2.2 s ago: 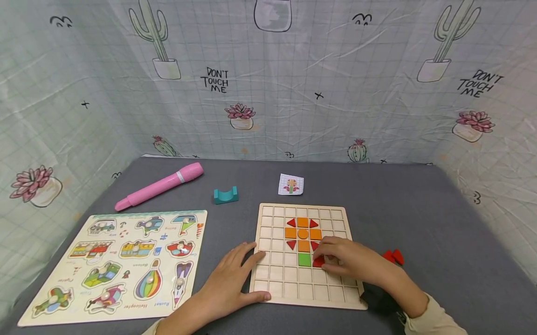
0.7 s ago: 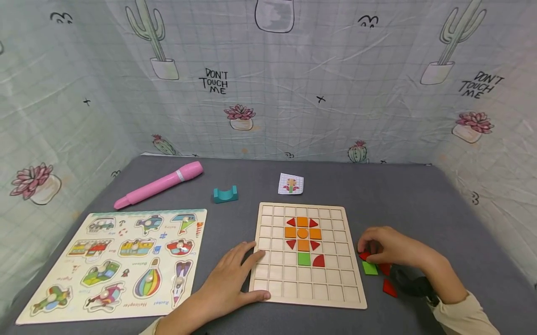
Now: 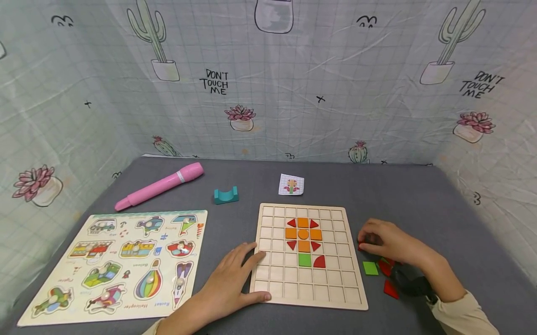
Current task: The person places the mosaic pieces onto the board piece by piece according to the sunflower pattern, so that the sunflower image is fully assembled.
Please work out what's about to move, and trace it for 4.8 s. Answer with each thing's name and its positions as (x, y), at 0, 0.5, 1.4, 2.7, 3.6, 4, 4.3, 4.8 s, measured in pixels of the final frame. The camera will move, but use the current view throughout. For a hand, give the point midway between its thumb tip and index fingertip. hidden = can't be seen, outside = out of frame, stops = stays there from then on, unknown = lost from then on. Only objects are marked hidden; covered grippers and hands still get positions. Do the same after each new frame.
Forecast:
red quarter-circle tile: (362, 245) (361, 245) (357, 242) (331, 263) stops
right hand: (358, 248) (355, 251) (353, 249) (330, 268) (353, 255) (375, 250) (384, 255) (384, 259)

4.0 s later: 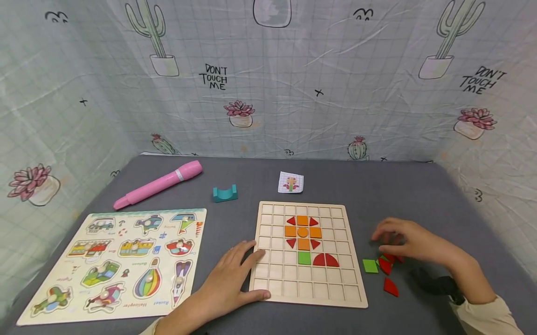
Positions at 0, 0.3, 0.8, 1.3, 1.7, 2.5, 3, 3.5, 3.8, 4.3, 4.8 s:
red quarter-circle tile: (388, 256) (388, 256) (388, 254) (378, 248) (369, 245) (352, 244) (320, 252) (299, 256) (294, 258) stops
red quarter-circle tile: (399, 258) (399, 258) (396, 251) hidden hidden (368, 246) stops
right hand: (375, 248) (383, 253) (384, 257) (373, 251) (367, 248) (344, 251) (314, 259) (294, 264) (291, 264) (290, 264) (298, 265)

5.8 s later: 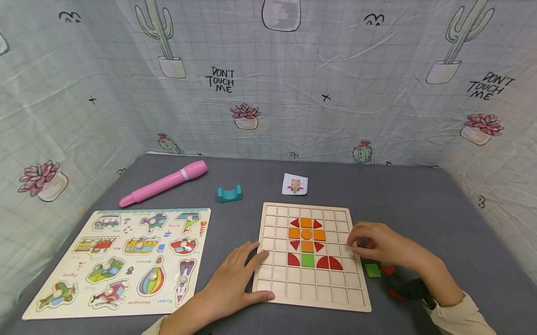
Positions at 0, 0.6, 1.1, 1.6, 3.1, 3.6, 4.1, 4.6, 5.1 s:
red quarter-circle tile: hidden (372, 250) (367, 247) (364, 246) (329, 250) (301, 253) (287, 257) (283, 258) (282, 257)
right hand: (348, 251) (368, 256) (365, 250) (362, 249) (325, 253) (298, 258) (281, 262) (279, 262) (277, 262)

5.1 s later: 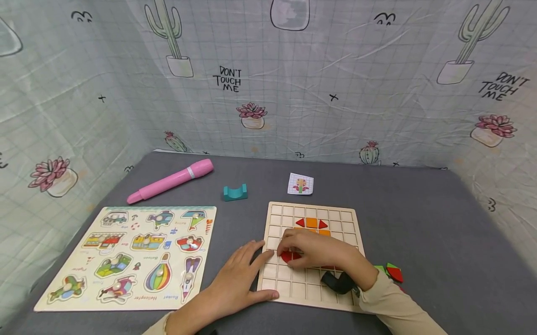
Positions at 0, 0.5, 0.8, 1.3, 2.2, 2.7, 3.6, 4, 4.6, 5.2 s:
green square tile: (380, 272) (380, 272) (380, 272) (380, 272) (380, 272) (380, 272) (380, 272) (380, 272) (379, 272) (375, 258)
right hand: (282, 262) (281, 260) (280, 259) (283, 260) (283, 260) (283, 264) (325, 264) (347, 259) (371, 269) (369, 260)

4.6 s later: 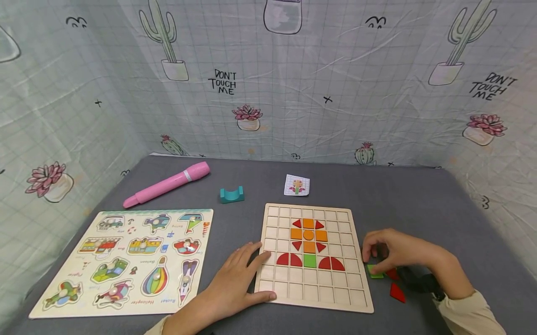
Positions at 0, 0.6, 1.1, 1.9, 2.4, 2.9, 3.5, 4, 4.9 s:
green square tile: (375, 271) (371, 257) (371, 253) (347, 264) (322, 272) (317, 276) (310, 275) stops
right hand: (367, 268) (365, 260) (365, 258) (339, 269) (317, 280) (315, 283) (308, 283) (320, 283) (376, 270)

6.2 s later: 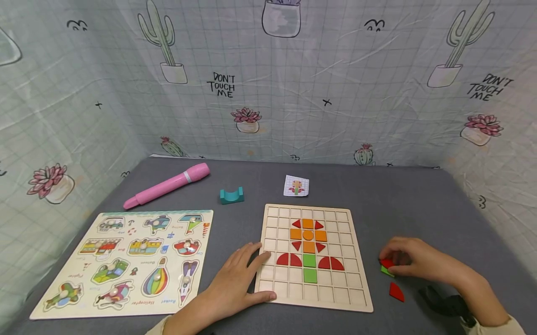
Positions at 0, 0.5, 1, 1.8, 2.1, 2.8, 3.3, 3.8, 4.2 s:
red quarter-circle tile: (387, 262) (378, 260) (354, 259) (328, 274) (326, 275) stops
right hand: (383, 269) (373, 266) (350, 265) (323, 280) (320, 282) (319, 284) (328, 281) (359, 280) (382, 285)

